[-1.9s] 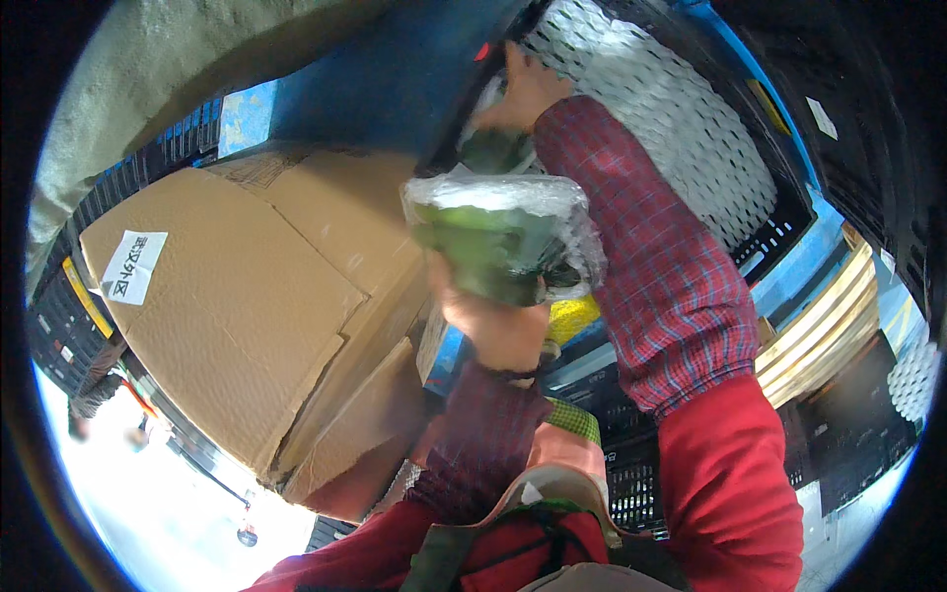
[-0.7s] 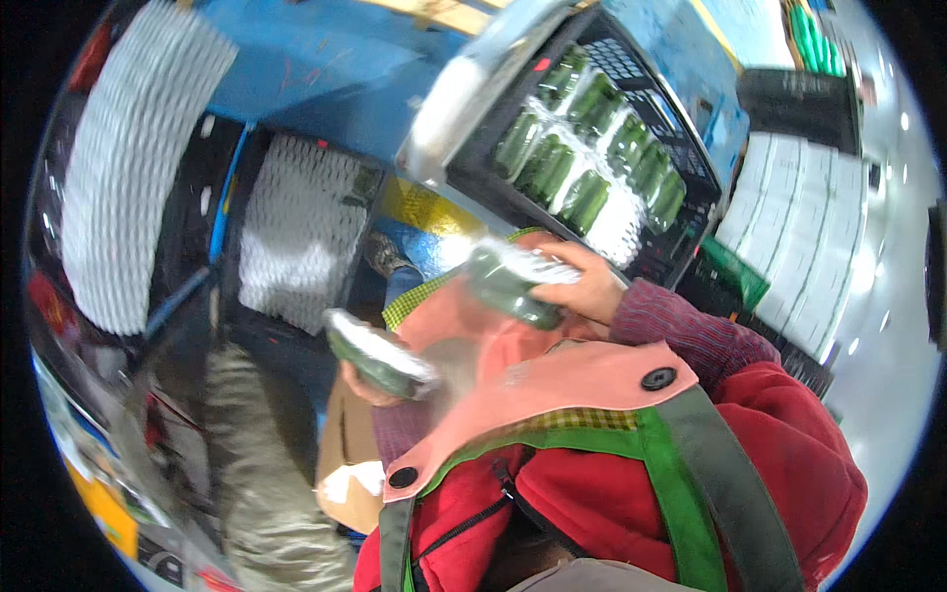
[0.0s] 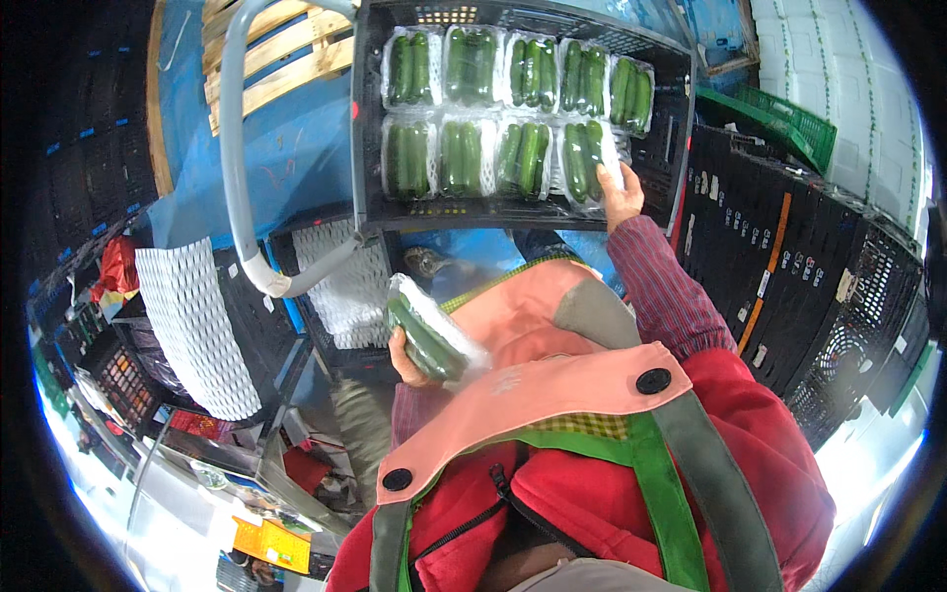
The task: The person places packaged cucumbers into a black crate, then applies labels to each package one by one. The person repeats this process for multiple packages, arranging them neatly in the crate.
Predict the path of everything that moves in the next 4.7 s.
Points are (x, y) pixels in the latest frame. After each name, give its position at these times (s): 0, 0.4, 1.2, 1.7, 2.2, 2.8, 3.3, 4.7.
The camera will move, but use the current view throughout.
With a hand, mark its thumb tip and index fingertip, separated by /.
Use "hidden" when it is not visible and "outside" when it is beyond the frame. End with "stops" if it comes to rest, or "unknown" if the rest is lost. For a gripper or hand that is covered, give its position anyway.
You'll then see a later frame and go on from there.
wrapped cucumber pack: (432, 332) (458, 310) (597, 160) (627, 161) (620, 170) (623, 161) (624, 175) (624, 175)
wrapped cucumber pack: (587, 160) (573, 164) (595, 128) (575, 150) (575, 152) (576, 150) (578, 166) (578, 166)
left hand: (392, 333)/(420, 304) (408, 312)/(436, 289) (604, 166)/(587, 142) (595, 189)/(600, 172) (583, 190)/(596, 173) (580, 190)/(596, 174) (596, 270)/(588, 273) (418, 396)/(442, 393)
right hand: (600, 169)/(615, 163) (585, 184)/(589, 179) (608, 188)/(616, 159) (611, 180)/(659, 157) (610, 173)/(638, 160) (616, 207)/(605, 167) (595, 243)/(607, 244) (506, 214)/(505, 193)

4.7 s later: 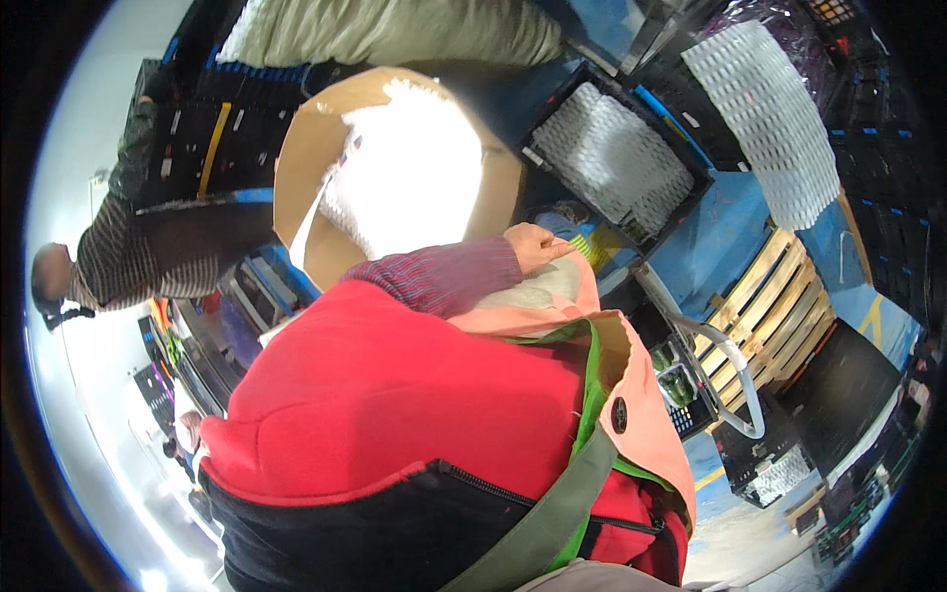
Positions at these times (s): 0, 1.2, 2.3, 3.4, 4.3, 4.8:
long label strip: (308, 229) (309, 219) (369, 60) (714, 585) outside (753, 560)
left hand: (567, 251)/(541, 255) (323, 265)/(308, 259) outside unknown
right hand: (585, 366)/(592, 370) (586, 381)/(594, 383) (579, 368)/(578, 370) (694, 469)/(714, 460) (755, 559)/(756, 554) (742, 490)/(784, 471)

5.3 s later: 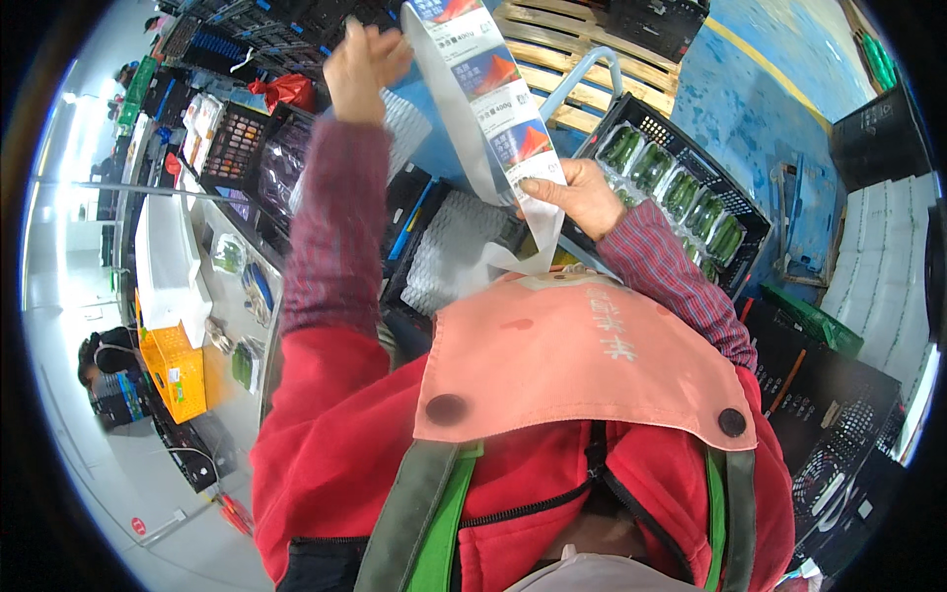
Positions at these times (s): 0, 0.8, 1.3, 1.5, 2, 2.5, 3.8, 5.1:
long label strip: (506, 118) (542, 145) (554, 159) (560, 168) (523, 210) (543, 222) (550, 219) (561, 209)
printed sticker label: hidden hidden (609, 183) (607, 195) (636, 175) (620, 149) stops
printed sticker label: hidden hidden hidden hidden hidden hidden (558, 241) (591, 194)
left hand: (358, 28)/(377, 30) (526, 105)/(529, 91) (586, 184)/(588, 184) (586, 195)/(588, 199) (562, 249)/(551, 250) (544, 253)/(553, 248) (548, 253)/(550, 254) (562, 238)/(573, 228)
right hand: (528, 190)/(517, 188) (596, 197)/(596, 186) (620, 186)/(622, 173) (619, 199)/(619, 192) (651, 177)/(650, 177) (622, 145)/(636, 146) (572, 225)/(571, 216) (582, 235)/(579, 228)

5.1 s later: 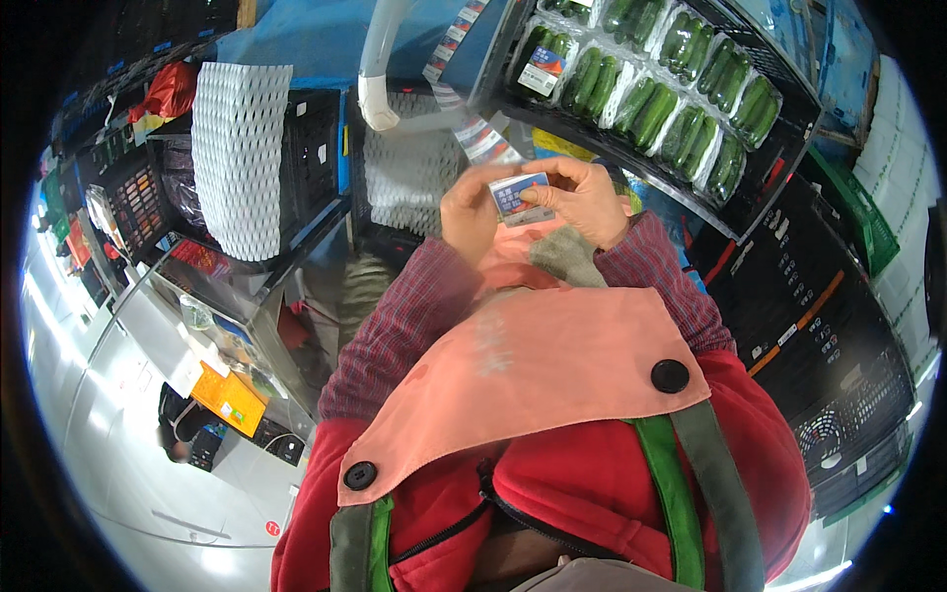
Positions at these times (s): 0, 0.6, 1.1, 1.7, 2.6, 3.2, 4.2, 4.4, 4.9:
long label strip: (485, 148) (463, 142) (578, 195) (530, 156) (591, 148) (636, 180) (638, 183) (619, 160) (614, 223)
printed sticker label: (519, 195) (595, 99) stops
printed sticker label: hidden hidden hidden (555, 210) (650, 62) (648, 23) stops
printed sticker label: hidden hidden hidden hidden hidden (618, 176) (635, 154) (687, 81) (700, 48)
left hand: (502, 188)/(514, 173) (513, 217)/(515, 208) (544, 222)/(556, 213) (540, 209)/(554, 211) (566, 176)/(563, 166) (621, 219)/(616, 214) (615, 160)/(613, 161) (602, 180)/(593, 178) (600, 203)/(612, 204)
right hand: (528, 194)/(522, 174) (601, 84)/(604, 80) (578, 115)/(577, 111) (572, 164)/(568, 154) (666, 53)/(660, 52) (625, 64)/(627, 60) (653, 143)/(654, 134) (693, 74)/(690, 71) (675, 54)/(695, 48)

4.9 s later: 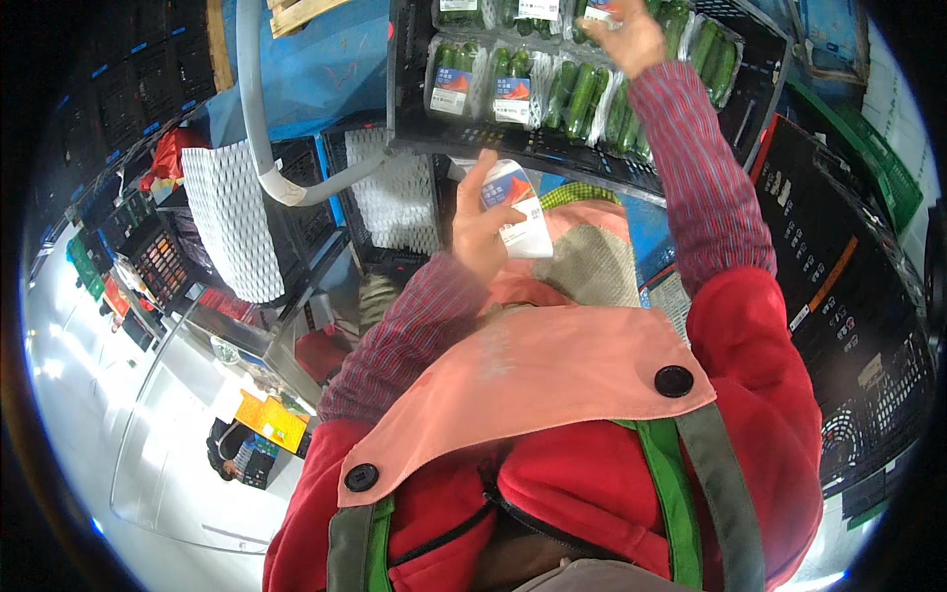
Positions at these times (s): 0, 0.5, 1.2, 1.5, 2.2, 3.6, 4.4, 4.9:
long label strip: (528, 237) (513, 235) (550, 211) (507, 191) (559, 224) (582, 268) (567, 222) (595, 249)
printed sticker label: (512, 204) (510, 213) (576, 109) stops
printed sticker label: hidden hidden hidden (530, 217) (553, 200) (665, 42) stops
printed sticker label: hidden hidden hidden hidden hidden (564, 226) (631, 138) (638, 126)
left hand: (512, 218)/(519, 218) (517, 212)/(515, 191) (509, 231)/(516, 224) (520, 242)/(539, 241) (546, 198)/(552, 187) (573, 234)/(569, 193) (547, 238)/(541, 226) (571, 239)/(580, 241)
right hand: (576, 28)/(608, 11) (523, 213)/(519, 193) (580, 100)/(592, 98) (572, 122)/(594, 103) (571, 193)/(565, 177) (576, 227)/(572, 195) (638, 126)/(638, 122) (617, 145)/(632, 123)

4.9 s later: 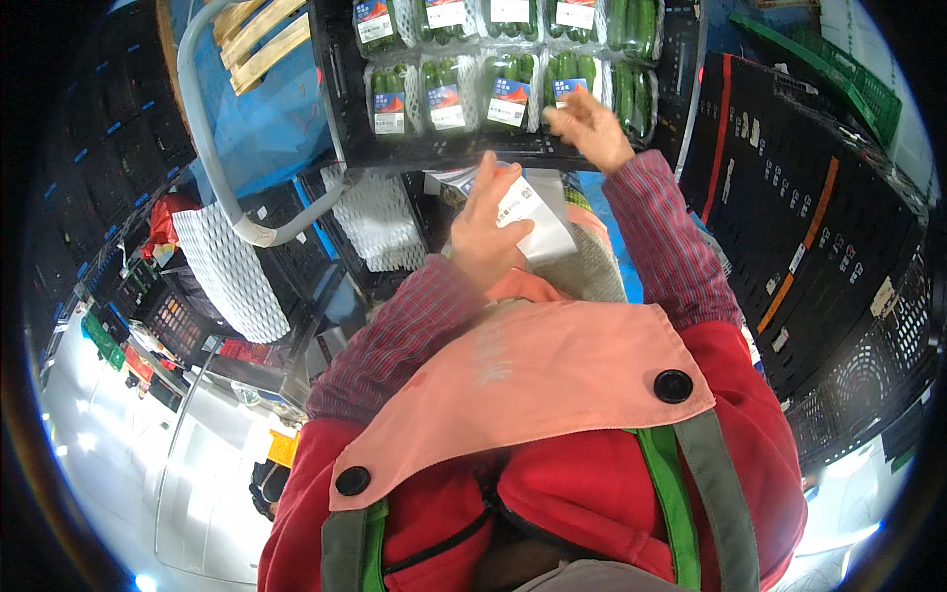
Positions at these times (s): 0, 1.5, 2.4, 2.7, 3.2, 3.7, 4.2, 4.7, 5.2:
long label strip: (540, 229) (549, 192) (515, 225) (521, 215) (521, 209) (455, 246) (278, 359) (234, 365) (316, 345)
printed sticker label: (511, 198) (639, 28) (642, 28) (642, 28) (642, 28) (642, 28) (642, 28) (642, 28) hidden
printed sticker label: hidden (530, 177) (513, 201) (541, 174) (629, 107) (627, 112) (627, 112) hidden hidden
left hand: (515, 225)/(522, 225) (513, 206)/(540, 201) (499, 200)/(509, 191) (523, 207)/(522, 211) (511, 236)/(504, 229) (482, 303)/(481, 279) (223, 414)/(216, 402) (286, 483)/(291, 470) (311, 383)/(310, 382)
right hand: (548, 124)/(563, 99) (643, 22)/(662, 12) (522, 205)/(518, 178) (567, 156)/(563, 149) (634, 95)/(649, 91) (455, 176)/(436, 177) (413, 341)/(408, 329) (257, 357)/(249, 353) (306, 318)/(292, 324)

